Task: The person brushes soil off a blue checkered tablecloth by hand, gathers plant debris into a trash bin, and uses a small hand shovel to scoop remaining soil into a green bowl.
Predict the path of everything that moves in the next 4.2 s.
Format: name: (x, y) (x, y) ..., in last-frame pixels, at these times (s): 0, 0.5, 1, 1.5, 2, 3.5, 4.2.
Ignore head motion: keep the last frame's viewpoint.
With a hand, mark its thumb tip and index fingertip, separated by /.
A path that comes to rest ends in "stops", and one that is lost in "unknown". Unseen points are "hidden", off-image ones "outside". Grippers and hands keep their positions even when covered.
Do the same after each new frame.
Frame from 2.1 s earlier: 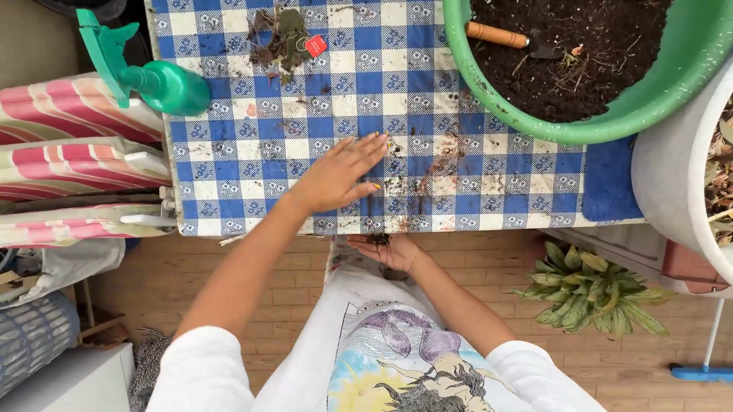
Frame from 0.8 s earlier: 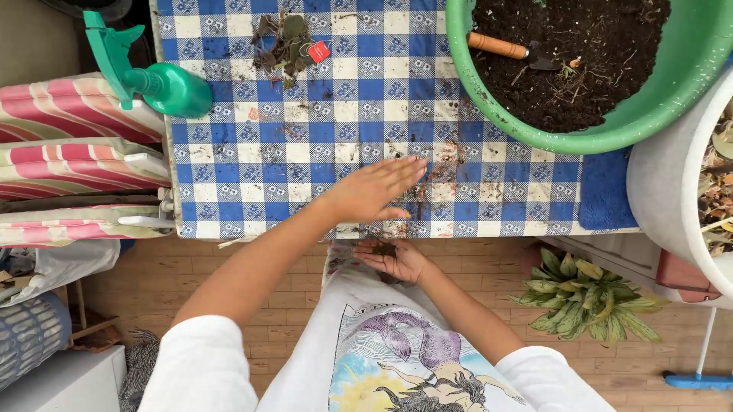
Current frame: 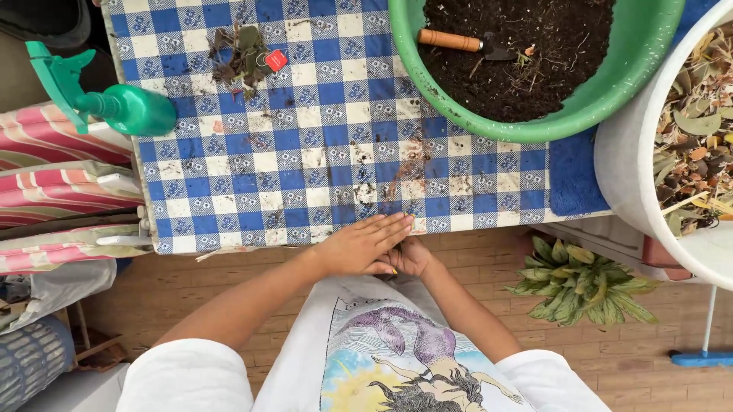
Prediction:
left hand: (394, 274)/(408, 225) (380, 147)/(400, 119) (580, 31)/outside (433, 124)/(457, 106) (373, 85)/(320, 57) (275, 159)/(235, 127) (328, 175)/(330, 122)
right hand: (401, 218)/(372, 227) (437, 230)/(415, 224) outside (643, 132)/(603, 75) (524, 211)/(484, 192) (446, 185)/(414, 178) (406, 184)/(378, 172)

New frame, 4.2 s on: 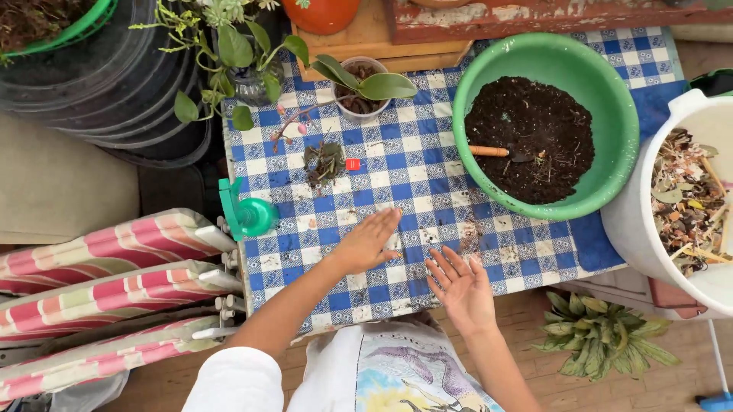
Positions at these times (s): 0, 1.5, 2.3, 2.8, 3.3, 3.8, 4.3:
left hand: (399, 255)/(397, 212) (417, 274)/(418, 238) (435, 300)/(445, 260) (445, 328)/(456, 287) (449, 323)/(458, 279) (443, 323)/(450, 282) (426, 341)/(437, 299)
right hand: (472, 258)/(444, 250) (405, 299)/(381, 310) (413, 297)/(388, 315) (428, 299)/(411, 302) (438, 305)/(420, 307) (439, 300)/(418, 305) (428, 307)/(409, 310)

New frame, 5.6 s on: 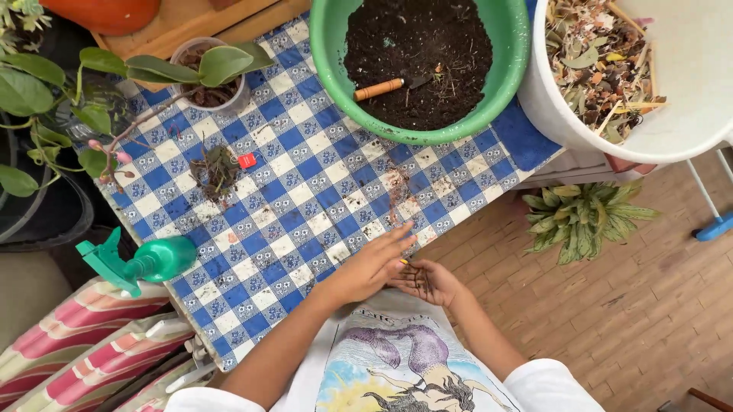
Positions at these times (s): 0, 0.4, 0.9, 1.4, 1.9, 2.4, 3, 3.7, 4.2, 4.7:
bunch of plant debris with red tag: (218, 172) (218, 172) (218, 172) (218, 172) (218, 172) (218, 172) (231, 172) (224, 272) (242, 255) (225, 278)
left hand: (404, 265)/(416, 239) (368, 149)/(390, 123) (439, 27)/(448, 20) (445, 27)/outside (291, 216)/(239, 197) (261, 169)/(187, 157) (255, 170)/(252, 156) (230, 250)/(229, 238) (242, 229)/(246, 218) (224, 257)/(228, 242)
right hand: (413, 263)/(396, 270) (473, 129)/(439, 118) (494, 7)/outside outside (358, 190)/(309, 192) (363, 235)/(343, 222) (385, 247)/(369, 237) (275, 137)/(276, 124) (236, 248)/(234, 239) (252, 200)/(246, 163)

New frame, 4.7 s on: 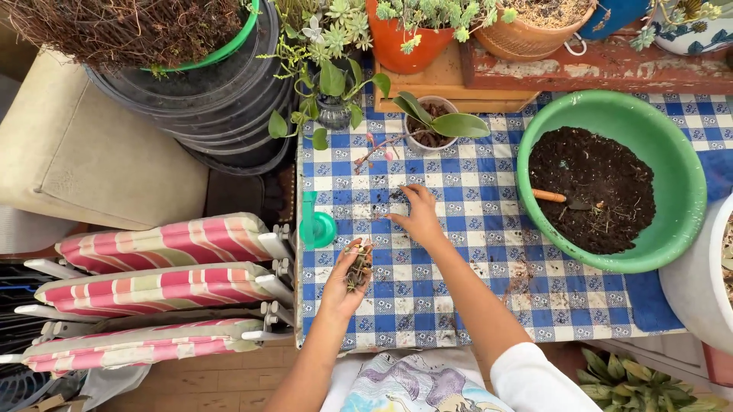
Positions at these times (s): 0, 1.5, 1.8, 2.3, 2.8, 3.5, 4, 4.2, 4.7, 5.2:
bunch of plant debris with red tag: (359, 269) (374, 259) (365, 296) (389, 354) outside outside outside outside outside outside
left hand: (354, 250)/(359, 240) (367, 240)/(371, 230) (356, 266)/(360, 251) (370, 322)/(366, 309) outside outside outside outside outside outside
right hand: (389, 218)/(402, 188) (390, 265)/(386, 256) (411, 262)/(408, 251) (420, 294)/(414, 290) outside outside outside outside outside outside

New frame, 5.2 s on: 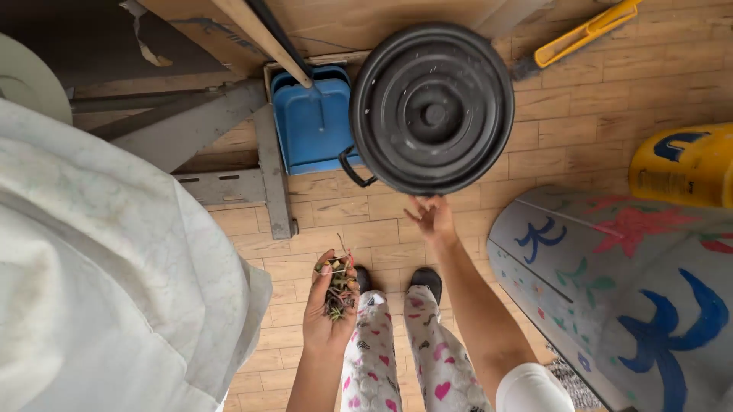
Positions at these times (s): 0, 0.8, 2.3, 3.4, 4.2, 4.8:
bunch of plant debris with red tag: (338, 287) (342, 303) hidden hidden hidden hidden
small pink trash bin with black handles: (429, 120) (445, 217) (445, 217) (436, 218) (443, 223) outside
round black bin lid: (432, 110) (449, 209) (459, 210) (442, 209) (444, 228) (533, 275)
left hand: (325, 270)/(330, 254) (330, 284)/(336, 269) (346, 232)/(340, 248) (457, 253)/(453, 210) (468, 275)/(448, 229) outside
right hand: (422, 199)/(426, 193) (431, 221)/(448, 204) (447, 227)/(458, 209) (546, 176)/(526, 180) (516, 262)/(533, 232) outside

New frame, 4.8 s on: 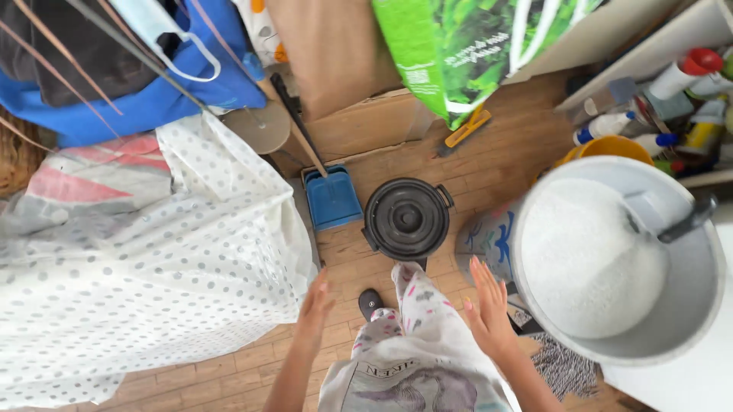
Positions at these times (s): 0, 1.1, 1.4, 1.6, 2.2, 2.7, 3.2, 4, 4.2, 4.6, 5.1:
left hand: (326, 287)/(327, 272) (569, 217)/(582, 256) outside outside outside outside outside outside outside outside outside
right hand: (467, 303)/(476, 266) (653, 325)/(613, 243) outside outside outside outside outside outside outside outside outside

